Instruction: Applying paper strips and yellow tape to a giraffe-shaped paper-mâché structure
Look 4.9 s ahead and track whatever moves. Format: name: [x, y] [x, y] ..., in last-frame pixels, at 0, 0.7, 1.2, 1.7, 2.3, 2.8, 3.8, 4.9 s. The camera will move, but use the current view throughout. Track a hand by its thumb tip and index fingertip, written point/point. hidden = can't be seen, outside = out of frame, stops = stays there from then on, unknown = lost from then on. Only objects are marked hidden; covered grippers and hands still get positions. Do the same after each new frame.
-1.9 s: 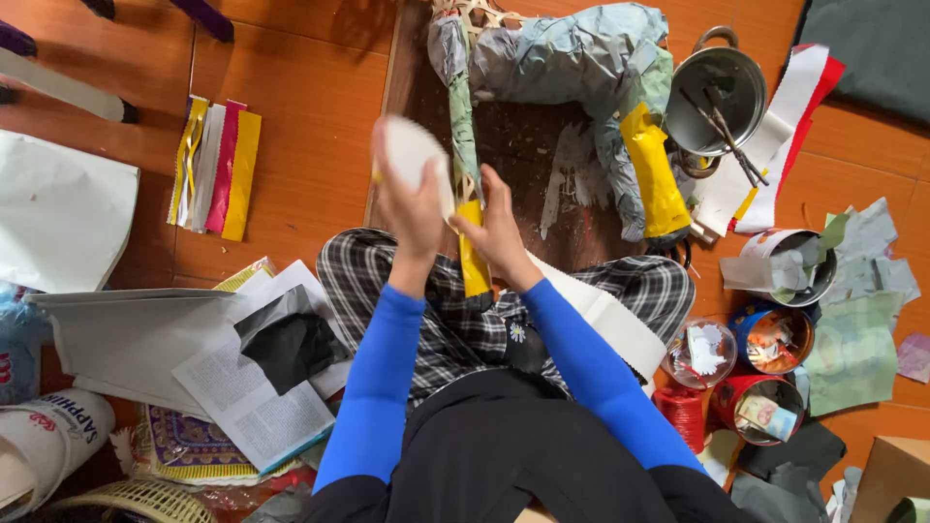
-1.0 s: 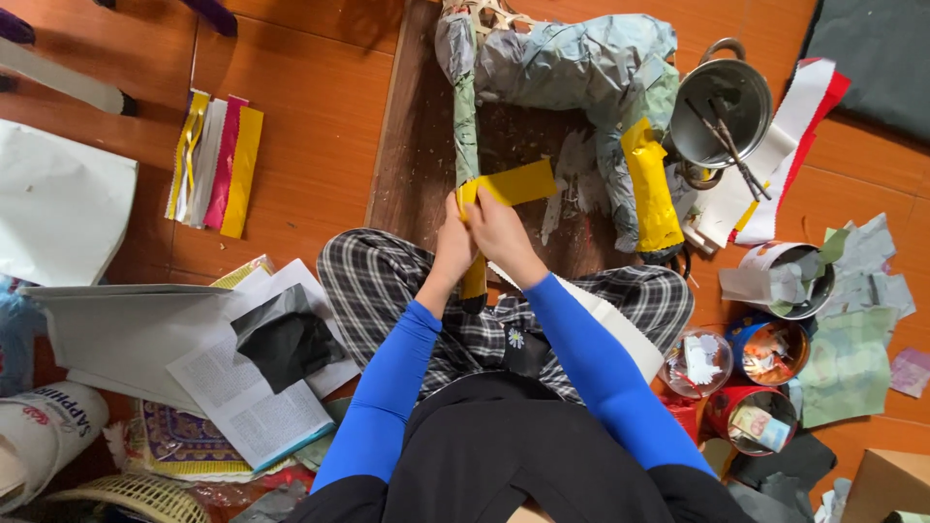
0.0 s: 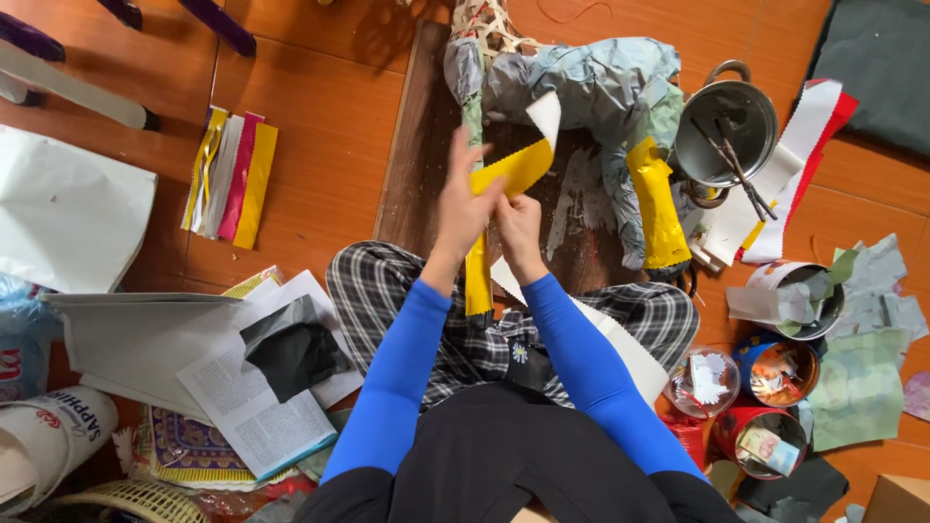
yellow paper strip with white backing: [516, 164] [462, 187] [495, 147] [489, 163] [474, 173] [463, 182] [475, 169] [507, 176]
glue brush: [741, 169] [741, 169] [741, 169] [741, 169] [741, 169] [741, 169] [727, 161] [469, 242]
left hand: [506, 180]/[484, 135] [504, 236]/[465, 172] [505, 152]/[493, 99] [486, 173]/[464, 161] [474, 179]/[437, 175] [447, 172]/[461, 167] [439, 155]/[484, 157] [452, 170]/[504, 156]
right hand: [496, 197]/[490, 218] [455, 167]/[460, 172] [475, 191]/[480, 187] [496, 166]/[505, 183] [465, 168]/[472, 148] [527, 176]/[535, 147] [732, 224]/[734, 190] [484, 263]/[481, 250]

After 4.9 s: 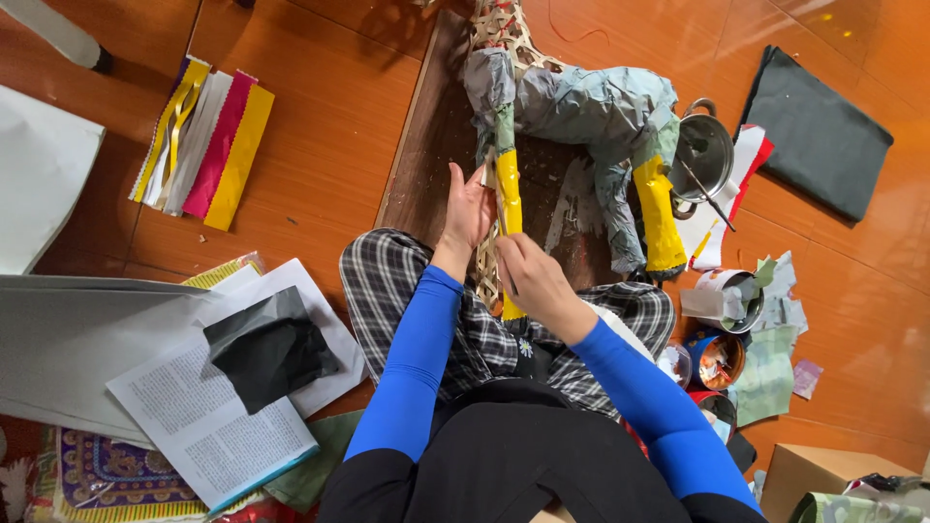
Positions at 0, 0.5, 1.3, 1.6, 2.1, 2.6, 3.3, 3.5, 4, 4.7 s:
paper-mâché animal figure on woven frame: [570, 105] [579, 110] [605, 115] [605, 110] [629, 127] [713, 128] [540, 59] [526, 56] [509, 60] [484, 58]
yellow paper strip with white backing: [504, 174] [508, 179] [517, 182] [516, 178] [514, 195] [620, 164] [607, 147] [577, 164] [563, 161] [545, 177]
glue brush: [497, 232] [504, 221] [729, 209] [797, 233] stops
left hand: [450, 163]/[501, 155] [452, 166]/[499, 156] [522, 190]/[482, 156] [510, 183]/[473, 148] [499, 150]/[508, 147] [496, 190]/[462, 168] [536, 194]/[492, 162] [545, 182]/[515, 154] [536, 197]/[503, 165] [463, 208]/[447, 184]
right hand: [500, 255]/[497, 242] [496, 264]/[496, 252] [721, 204]/[734, 208] [611, 240]/[607, 223] [490, 285]/[489, 262] [550, 240]/[544, 229] [516, 251]/[534, 220] [484, 252]/[501, 224] [479, 234]/[482, 218] [658, 416]/[622, 366]

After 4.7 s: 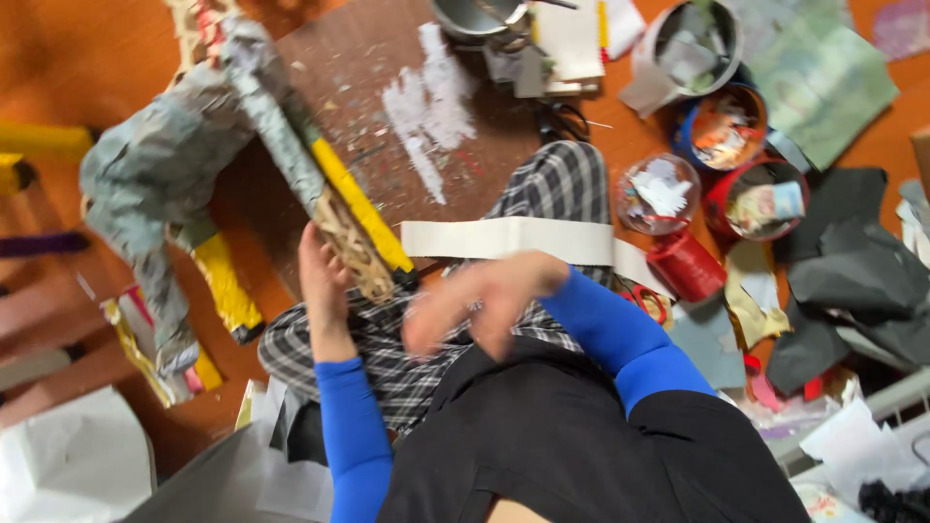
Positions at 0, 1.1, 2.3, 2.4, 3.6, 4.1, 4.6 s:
paper-mâché animal figure on woven frame: [182, 138] [210, 134] [168, 143] stops
yellow paper strip with white backing: [331, 167] [328, 156] [355, 146] stops
black paper sheet: hidden [830, 337] [455, 235] [444, 238] [446, 274] [423, 246] [410, 247]
left hand: [323, 239]/[309, 223] [346, 247]/[340, 231] [415, 256]/[426, 268] [427, 271]/[431, 258] [418, 273]/[419, 263] [380, 252]/[384, 244] [350, 269]/[347, 258]
right hand: [491, 364]/[419, 347] [790, 293]/[785, 300] [433, 269]/[427, 261] [431, 275]/[412, 262] [641, 86]/[623, 58] [533, 189]/[525, 157] [424, 232]/[423, 212]

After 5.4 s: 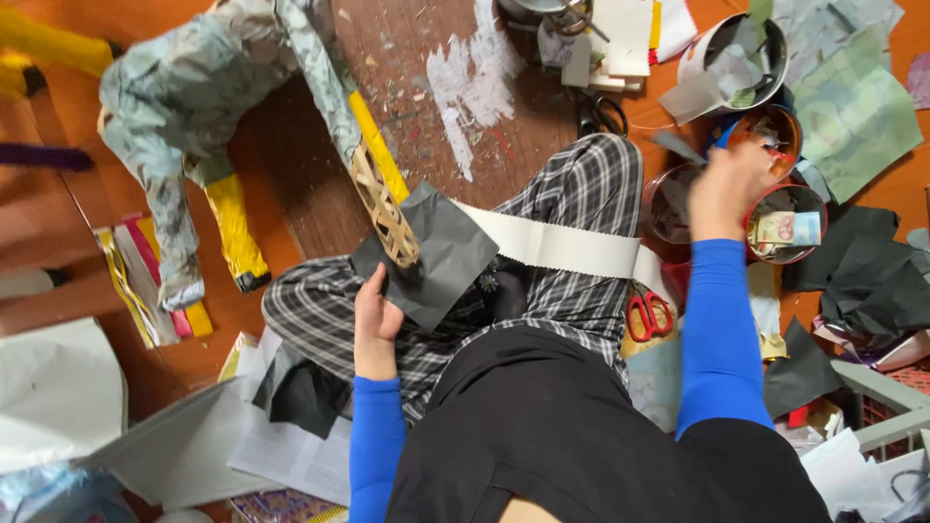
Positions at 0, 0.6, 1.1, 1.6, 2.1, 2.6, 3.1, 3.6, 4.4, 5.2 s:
paper-mâché animal figure on woven frame: [211, 73] [211, 73] [211, 73] [219, 104] [213, 106] [218, 81] [225, 103] [224, 114] [218, 117] [216, 91]
yellow paper strip with white backing: [363, 119] [363, 119] hidden hidden hidden hidden hidden hidden [384, 134] [376, 118]
yellow paper strip with white backing: [559, 247] [559, 247] [559, 247] [559, 247] [559, 247] [559, 247] [559, 247] [559, 247] [552, 243] [511, 245]
black paper sheet: [432, 257] [422, 257] [379, 249] [383, 241] [383, 228] [420, 237] [431, 224] [413, 220] [397, 232] [398, 235]
black paper sheet: [690, 148] [708, 136] stops
left hand: [380, 267]/[397, 256] [378, 268]/[391, 259] [343, 276]/[400, 254] [400, 240]/[393, 234] [380, 208]/[364, 197] [408, 206]/[382, 184] [411, 202]/[391, 185] [406, 200]/[398, 188] [399, 194]/[401, 193] [395, 189]/[397, 204]
right hand: [722, 154]/[725, 155] [468, 224]/[455, 182] [404, 262]/[404, 260] [388, 228]/[393, 222] [380, 215]/[373, 193] [400, 206]/[388, 193] [416, 252]/[440, 262] [410, 235]/[412, 211] [447, 207]/[458, 197] [473, 189]/[480, 187]

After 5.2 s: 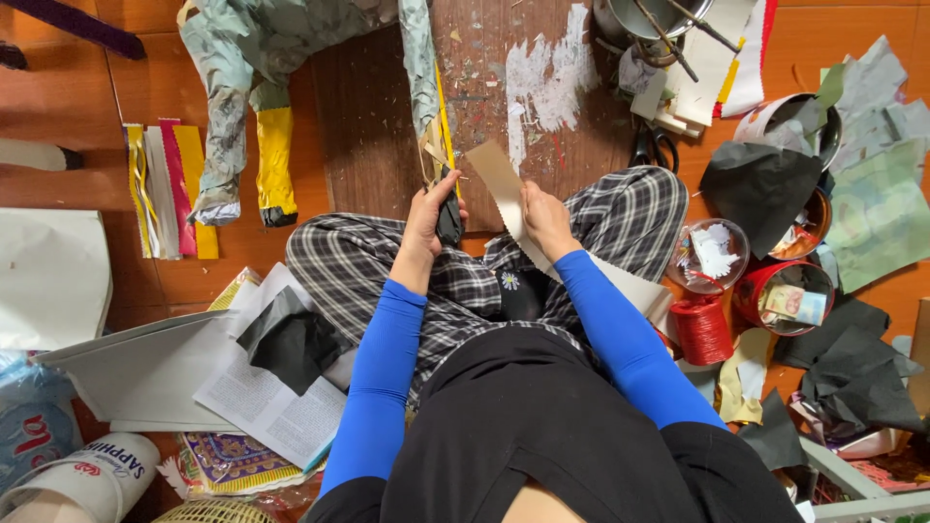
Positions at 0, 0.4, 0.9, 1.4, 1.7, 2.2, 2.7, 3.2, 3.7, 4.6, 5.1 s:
paper-mâché animal figure on woven frame: [305, 26] [306, 26] [311, 32] [311, 8] [311, 8] outside outside outside [289, 8] [289, 8] outside
yellow paper strip with white backing: [545, 254] [552, 255] [552, 255] [592, 265] [539, 216] [730, 97] [645, 57] [628, 63] [493, 188] [507, 172] [522, 175]
yellow paper strip with white backing: hidden hidden hidden hidden [640, 286] [575, 138] stops
left hand: [455, 171]/[450, 187] [452, 167]/[453, 181] [456, 173]/[455, 188] [459, 180]/[459, 192] [462, 182]/[459, 193] [457, 181]/[461, 186] [453, 184]/[458, 183] [461, 166]/[460, 180] [351, 178]/[396, 186] [398, 184]/[408, 193] [417, 191]/[424, 172]
right hand: [522, 189]/[527, 189] [610, 420]/[531, 393] [499, 187]/[504, 204] [520, 211]/[531, 200] [538, 196]/[532, 189] [721, 54]/[734, 51] [634, 3]/[633, 5] [629, 11]/outside [441, 202]/[415, 185] [463, 188]/[472, 173] [454, 182]/[465, 178]

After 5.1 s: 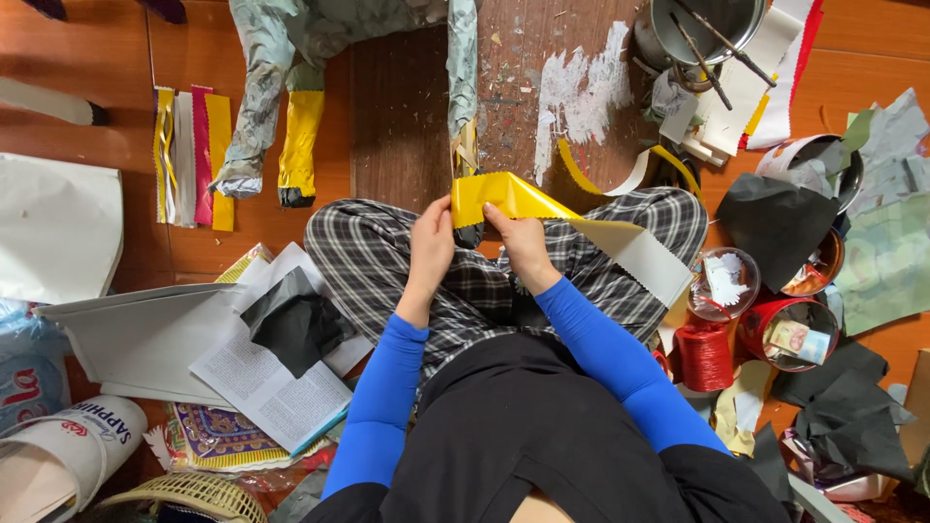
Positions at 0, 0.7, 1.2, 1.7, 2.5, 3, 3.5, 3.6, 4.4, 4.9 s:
paper-mâché animal figure on woven frame: [360, 20] [356, 20] [360, 24] [367, 26] [350, 21] [348, 21] [352, 19] [357, 23] [349, 11] [340, 11]
yellow paper strip with white backing: [559, 215] [598, 172] [577, 155] [520, 165] [375, 82] [550, 151] [540, 148] [533, 128] [421, 125] [484, 54]
black paper sheet: [468, 235] [472, 239] [473, 244] [474, 248] [465, 251] [459, 252] [460, 254] [460, 254] [461, 256] hidden
left hand: [446, 213]/[454, 195] [489, 210]/[470, 203] [508, 225]/[481, 190] [450, 213]/[383, 192] [477, 129]/[454, 109] [479, 199]/[457, 187] [479, 200]/[461, 190] [483, 205]/[457, 185] [400, 113]/[302, 80] [529, 103]/[558, 56]
right hand: [482, 208]/[492, 204] [672, 155]/[655, 171] [448, 171]/[462, 193] [464, 188]/[459, 193] [453, 222]/[460, 177] [487, 184]/[492, 200] [456, 183]/[471, 166] [437, 179]/[461, 155] [446, 160]/[449, 163] [466, 176]/[477, 152]

